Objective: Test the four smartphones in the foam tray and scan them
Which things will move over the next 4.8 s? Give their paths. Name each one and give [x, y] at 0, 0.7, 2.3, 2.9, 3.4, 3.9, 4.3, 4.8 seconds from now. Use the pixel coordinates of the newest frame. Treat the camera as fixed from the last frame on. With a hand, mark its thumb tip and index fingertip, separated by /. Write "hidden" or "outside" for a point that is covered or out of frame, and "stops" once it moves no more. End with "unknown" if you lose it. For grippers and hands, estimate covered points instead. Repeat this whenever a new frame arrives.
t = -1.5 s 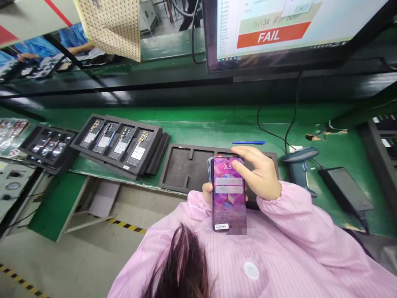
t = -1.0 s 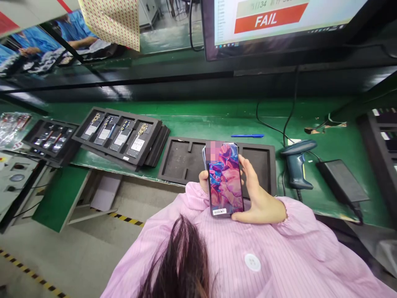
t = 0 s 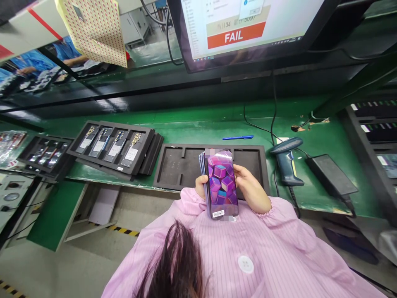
blue smartphone: [222, 185] [223, 186] [246, 168] stops
blue smartphone: hidden hidden [212, 174] [220, 182] [219, 182] [217, 179] [217, 179] [215, 175]
left hand: [207, 176]/[223, 171] [211, 180]/[230, 176] [199, 165]/[220, 162] unknown
right hand: [235, 176]/[229, 165] [238, 160]/[233, 151] [225, 185]/[234, 152] [222, 154]/[214, 149] [236, 156]/[237, 160] [220, 184]/[228, 150] [223, 185]/[226, 151] [229, 176]/[224, 164]

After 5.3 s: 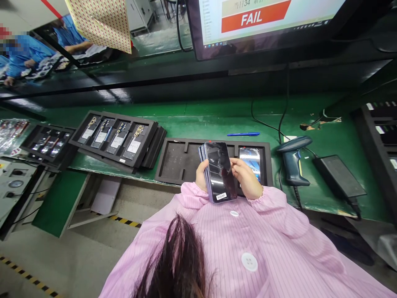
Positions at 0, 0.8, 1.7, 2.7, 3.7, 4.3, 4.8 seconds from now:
blue smartphone: [220, 172] [221, 166] [216, 172] [220, 163] stops
blue smartphone: hidden hidden [209, 176] [180, 173] [180, 175] [182, 171] [187, 172]
left hand: [208, 160]/[224, 159] [204, 156]/[218, 160] [210, 162]/[215, 165] [176, 166]/[185, 163] [176, 168]/[185, 164] [177, 162]/[190, 163] [183, 161]/[197, 164]
right hand: [232, 166]/[227, 162] [241, 157]/[231, 158] [211, 180]/[211, 164] [221, 175]/[235, 161] [228, 174]/[233, 163] [229, 176]/[232, 165] [223, 185]/[217, 179]

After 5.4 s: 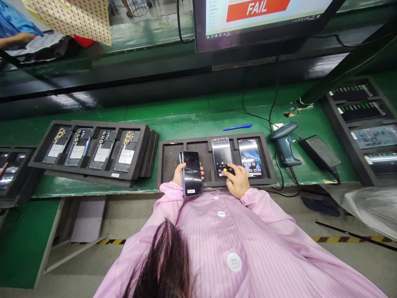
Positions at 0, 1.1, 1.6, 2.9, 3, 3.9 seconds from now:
blue smartphone: [192, 174] [192, 173] [193, 172] [208, 159] [207, 159] [192, 174]
left hand: [186, 164]/[200, 164] [188, 163]/[200, 163] [188, 163]/[200, 164] [213, 147]/[211, 150] [210, 148]/[209, 151] [186, 163]/[202, 165]
right hand: [229, 178]/[221, 174] [234, 178]/[232, 178] [232, 178]/[230, 178] [239, 179]/[232, 175] [239, 179]/[233, 176] [233, 172]/[228, 164]

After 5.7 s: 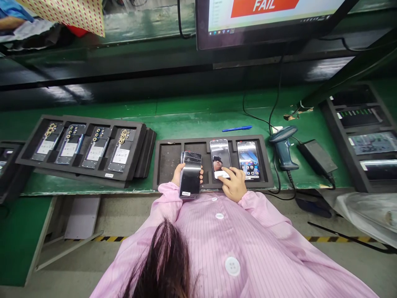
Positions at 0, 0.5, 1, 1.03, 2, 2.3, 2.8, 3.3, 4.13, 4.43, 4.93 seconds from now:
blue smartphone: [190, 175] [191, 175] [191, 174] [190, 174] [191, 175] [191, 175] [191, 175] [191, 175] [193, 176] [199, 182] [201, 182]
left hand: [186, 164]/[201, 167] [186, 164]/[201, 167] [186, 163]/[201, 167] [186, 163]/[201, 167] [186, 164]/[201, 167] [186, 164]/[201, 167] [186, 164]/[201, 167] [186, 163]/[202, 167] [182, 167]/[200, 163] [186, 170]/[208, 169] [181, 166]/[210, 167]
right hand: [225, 183]/[218, 179] [228, 182]/[220, 179] [234, 182]/[227, 181] [234, 182]/[227, 181] [232, 181]/[225, 178] [224, 180]/[218, 175] [247, 176]/[242, 174] [220, 165]/[232, 154] [207, 163]/[215, 145] unknown

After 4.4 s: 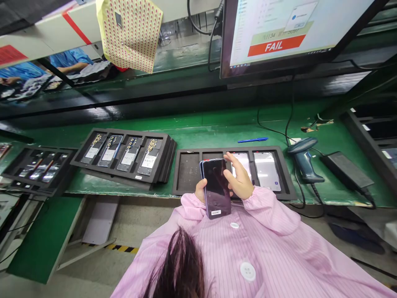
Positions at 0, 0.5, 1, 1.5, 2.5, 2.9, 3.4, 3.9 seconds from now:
blue smartphone: [216, 188] [220, 188] [221, 186] [218, 181] [215, 178] [218, 171] [212, 169] [213, 169]
blue smartphone: hidden hidden hidden hidden [211, 180] [185, 186] stops
left hand: [205, 175]/[226, 176] [201, 171]/[228, 173] [200, 170]/[230, 173] [195, 165]/[227, 165] [209, 163]/[218, 171] [169, 173]/[188, 172] [171, 173]/[191, 172] [175, 174]/[192, 172]

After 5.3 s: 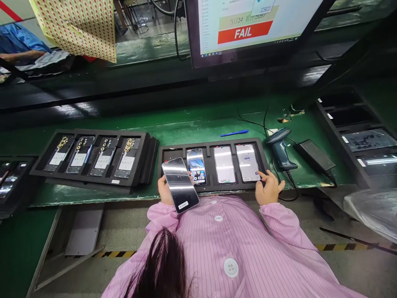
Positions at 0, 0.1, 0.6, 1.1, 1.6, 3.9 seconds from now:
blue smartphone: [181, 185] [181, 183] [196, 183] [195, 186] [196, 185] [176, 169]
left hand: [168, 174]/[181, 170] [169, 172]/[183, 169] [181, 167]/[204, 168] [182, 168]/[204, 168] [184, 166]/[207, 167] [170, 158]/[175, 164]
right hand: [259, 182]/[261, 181] [260, 179]/[263, 180] [208, 164]/[203, 155] [200, 166]/[199, 168] [212, 152]/[214, 154] [265, 168]/[245, 166]

